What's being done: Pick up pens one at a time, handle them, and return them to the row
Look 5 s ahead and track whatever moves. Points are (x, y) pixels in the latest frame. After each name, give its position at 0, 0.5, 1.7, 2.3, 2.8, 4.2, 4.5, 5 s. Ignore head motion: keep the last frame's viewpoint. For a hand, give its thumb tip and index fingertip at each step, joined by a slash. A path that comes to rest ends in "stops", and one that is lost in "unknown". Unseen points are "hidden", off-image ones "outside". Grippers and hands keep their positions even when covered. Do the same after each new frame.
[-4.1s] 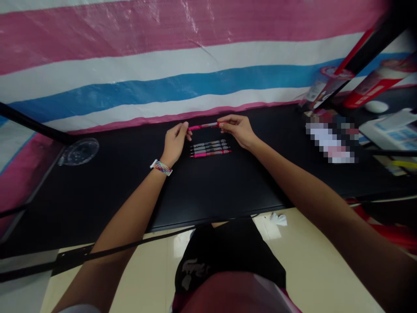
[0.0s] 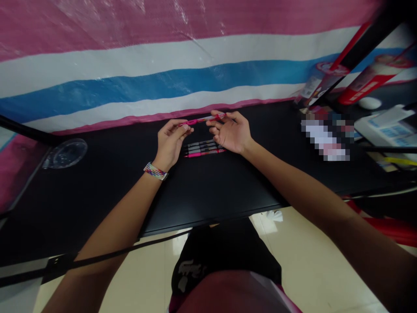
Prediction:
pink pen: (202, 119) (203, 119) (202, 119) (199, 125) (203, 138) stops
pink pen: (205, 153) (205, 153) (205, 153) (205, 153) (205, 153) (201, 159) (202, 154) (203, 129)
left hand: (191, 127)/(185, 124) (193, 128)/(187, 126) (190, 128)/(186, 125) (191, 128)/(187, 125) (195, 138)/(194, 139) (188, 136)/(192, 139) (192, 131)/(192, 141) (187, 126)/(187, 130)
right hand: (224, 111)/(214, 112) (226, 109)/(214, 112) (222, 109)/(211, 113) (213, 119)/(212, 121) (216, 137)/(210, 137) (201, 160)/(199, 159) (201, 156)/(196, 155) (210, 127)/(211, 131)

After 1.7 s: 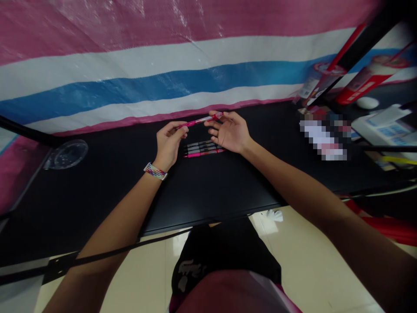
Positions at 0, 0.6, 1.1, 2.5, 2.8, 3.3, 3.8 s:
pink pen: (201, 120) (198, 125) (203, 138) stops
pink pen: (205, 153) (205, 153) (205, 153) (201, 159) (202, 154) (202, 129) (199, 129)
left hand: (189, 128)/(186, 125) (190, 129)/(187, 126) (195, 139)/(193, 140) (188, 136)/(192, 140) (191, 132)/(191, 141) (187, 127)/(187, 130) (184, 122)/(182, 140)
right hand: (222, 109)/(211, 113) (212, 120)/(211, 121) (216, 137)/(210, 138) (201, 160)/(199, 159) (200, 156)/(196, 155) (209, 127)/(210, 131) (209, 127)/(210, 124)

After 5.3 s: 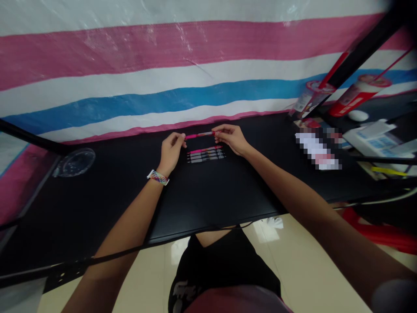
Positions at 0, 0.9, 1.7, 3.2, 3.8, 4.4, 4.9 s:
pink pen: (201, 135) (204, 133) (201, 134) (204, 131) (205, 129) (203, 136) (205, 146)
left hand: (184, 134)/(185, 142) (189, 139)/(188, 136) (191, 139)/(187, 129) (190, 138)/(191, 136) (192, 138)/(191, 135) (192, 140)/(192, 137) (194, 146)/(195, 148)
right hand: (213, 134)/(213, 131) (223, 128)/(221, 126) (215, 134)/(215, 130) (222, 123)/(210, 129) (222, 116)/(210, 122) (215, 130)/(213, 131) (217, 144)/(209, 144)

